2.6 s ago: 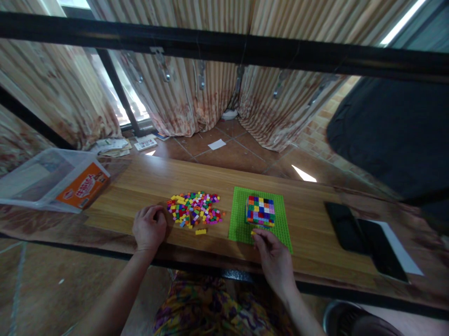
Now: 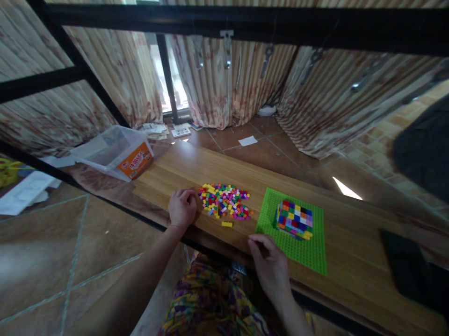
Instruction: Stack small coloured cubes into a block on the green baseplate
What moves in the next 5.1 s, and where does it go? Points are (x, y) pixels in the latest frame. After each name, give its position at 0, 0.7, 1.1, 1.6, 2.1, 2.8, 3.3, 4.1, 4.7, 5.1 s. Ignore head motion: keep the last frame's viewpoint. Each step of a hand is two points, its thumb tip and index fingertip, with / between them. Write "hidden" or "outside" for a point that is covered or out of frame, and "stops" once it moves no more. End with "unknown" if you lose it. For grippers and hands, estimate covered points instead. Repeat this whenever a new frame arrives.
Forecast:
small yellow cube: hidden hidden hidden (278, 237) (245, 216) (244, 216) (241, 219) stops
right hand: (252, 241)/(248, 240) (229, 210)/(228, 206) (231, 207)/(229, 205) (278, 240)/(276, 233) (244, 219)/(241, 213) (242, 217)/(240, 216) (243, 221)/(241, 220) (314, 239)/(313, 239) (310, 237)/(308, 236) (312, 243)/(305, 240)

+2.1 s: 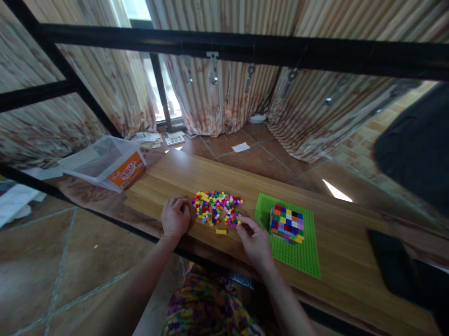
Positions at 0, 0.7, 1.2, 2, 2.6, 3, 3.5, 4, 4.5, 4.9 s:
right hand: (238, 226)/(235, 221) (236, 224)/(234, 223) (238, 228)/(235, 227) (306, 243)/(306, 243) (303, 241)/(301, 241) (305, 247)/(298, 245) (279, 249)/(273, 245) (237, 228)/(234, 227) (235, 229)/(232, 231) (247, 238)/(240, 238)

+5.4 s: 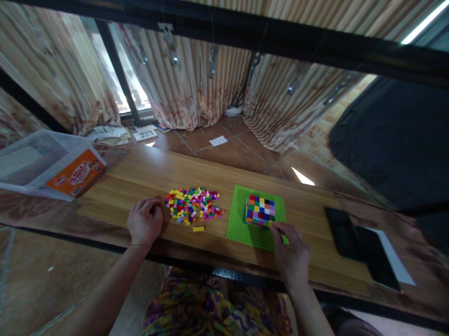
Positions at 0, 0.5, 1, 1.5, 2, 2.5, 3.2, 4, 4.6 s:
right hand: (274, 229)/(272, 227) (274, 228)/(271, 226) (273, 227)/(269, 225) (272, 230)/(269, 227) (275, 231)/(272, 226) (277, 235)/(271, 224) (277, 219)/(276, 217) (245, 227)/(246, 221) (184, 221)/(186, 217)

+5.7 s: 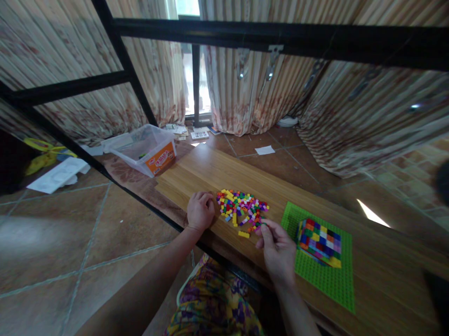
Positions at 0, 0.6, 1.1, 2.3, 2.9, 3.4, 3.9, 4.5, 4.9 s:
small grey cube: (263, 225) (253, 217) hidden hidden hidden hidden hidden hidden hidden
right hand: (264, 226)/(259, 222) (255, 218)/(252, 217) (267, 238)/(261, 234) (264, 230)/(261, 227) (259, 228)/(257, 224) (277, 232)/(271, 229) (343, 261)/(332, 253) (335, 256)/(330, 254) (336, 262)/(329, 253)

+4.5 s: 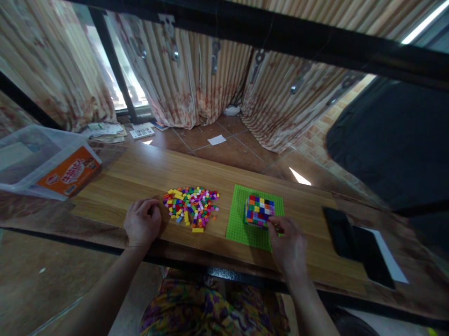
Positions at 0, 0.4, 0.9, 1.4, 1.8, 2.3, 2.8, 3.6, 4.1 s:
small red cube: hidden hidden hidden hidden (205, 216) (211, 215) (256, 225) (269, 220) hidden
right hand: (270, 222)/(268, 221) (271, 226)/(267, 221) (269, 229)/(266, 222) (217, 218)/(211, 217) (209, 217)/(203, 214) (215, 216)/(212, 213) (259, 232)/(254, 228) (271, 222)/(267, 214) (267, 221)/(259, 211)

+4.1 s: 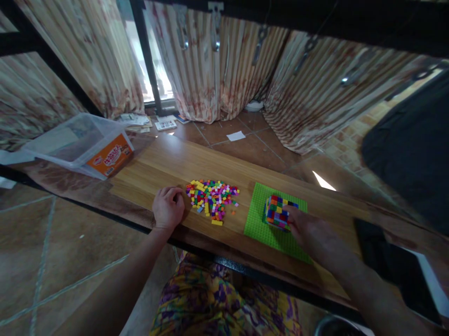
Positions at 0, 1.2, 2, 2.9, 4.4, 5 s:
small orange cube: (234, 212) (234, 212) (234, 212) (236, 220) (291, 227) (292, 226)
right hand: (290, 223)/(281, 211) (293, 238)/(289, 225) (277, 235)/(274, 225) (240, 221)/(235, 221) (296, 232)/(290, 228) (296, 235)/(292, 228)

